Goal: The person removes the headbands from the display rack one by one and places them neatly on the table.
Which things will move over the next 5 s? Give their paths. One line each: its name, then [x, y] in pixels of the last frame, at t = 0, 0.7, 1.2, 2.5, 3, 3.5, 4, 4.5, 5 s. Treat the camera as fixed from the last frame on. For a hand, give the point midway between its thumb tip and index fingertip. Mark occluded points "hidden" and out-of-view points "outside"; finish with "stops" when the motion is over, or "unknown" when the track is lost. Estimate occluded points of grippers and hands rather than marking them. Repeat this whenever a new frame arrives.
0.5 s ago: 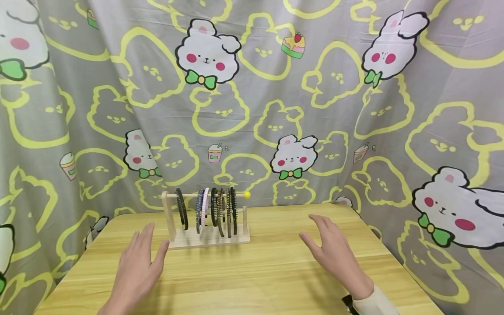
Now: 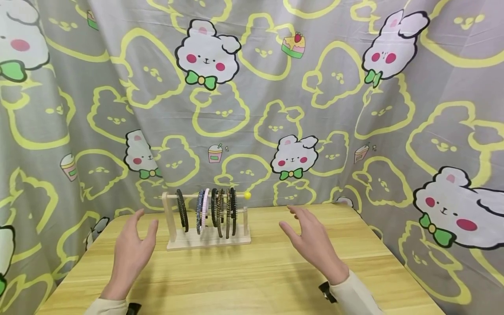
black toothed headband: [234, 211] [234, 211] [234, 211] [234, 211] [236, 206] [240, 202] [247, 196] [263, 194] [270, 197]
left hand: [146, 215] [153, 203] [157, 203] [163, 202] [164, 204] stops
right hand: [284, 216] [253, 208] [237, 208] [234, 208] [238, 204] [244, 200] [253, 194] [270, 190] [272, 195]

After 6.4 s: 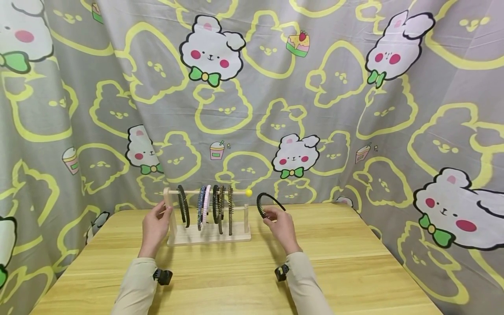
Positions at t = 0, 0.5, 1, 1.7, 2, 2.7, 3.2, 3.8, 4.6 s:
black toothed headband: [271, 209] [270, 214] [270, 217] [269, 223] stops
right hand: [264, 216] [262, 222] [262, 226] [261, 233] [261, 235] [260, 239] [259, 222] [245, 206] [229, 207]

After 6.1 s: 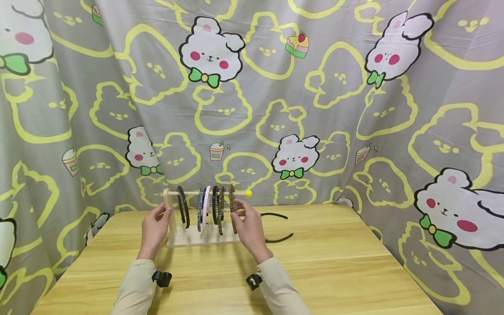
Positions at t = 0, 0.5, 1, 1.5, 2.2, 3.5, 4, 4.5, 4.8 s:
brown toothed headband: [233, 208] [238, 204] [247, 200] [256, 196] [279, 194] [305, 214] [305, 219] [305, 224] [305, 226]
right hand: [231, 208] [236, 205] [246, 200] [255, 198] [278, 198] [303, 222] [304, 228] [304, 232] [305, 235]

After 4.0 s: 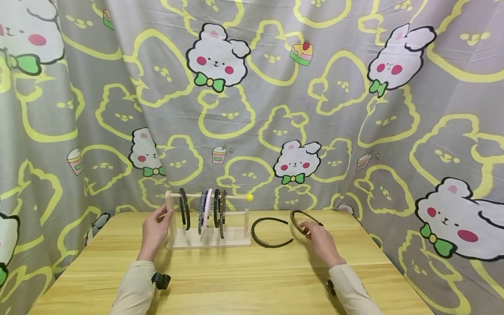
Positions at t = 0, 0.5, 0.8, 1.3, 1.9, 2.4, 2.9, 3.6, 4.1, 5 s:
right hand: [305, 233] [305, 238] [305, 240] [309, 241] [309, 241] [305, 242] [279, 225] [238, 209] [221, 209] [218, 212]

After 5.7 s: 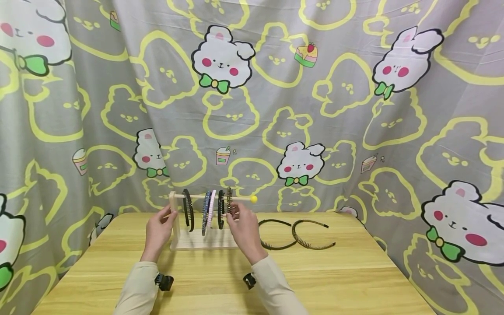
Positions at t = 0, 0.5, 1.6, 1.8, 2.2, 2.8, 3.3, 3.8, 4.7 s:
brown toothed headband: [231, 210] [240, 205] [271, 202] [278, 201] [297, 203] [327, 207] [344, 215] [351, 224] [353, 236]
right hand: [227, 211] [239, 205] [274, 204] [281, 204] [302, 208] [331, 216] [347, 224] [356, 234] [357, 245]

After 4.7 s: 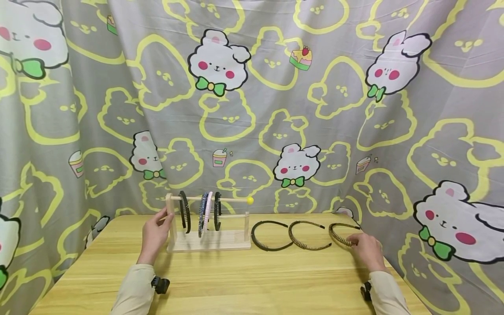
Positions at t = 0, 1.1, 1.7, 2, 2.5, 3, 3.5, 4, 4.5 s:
right hand: [352, 245] [351, 243] [340, 227] [334, 219] [318, 213] [283, 206] [255, 204] [230, 205] [217, 208]

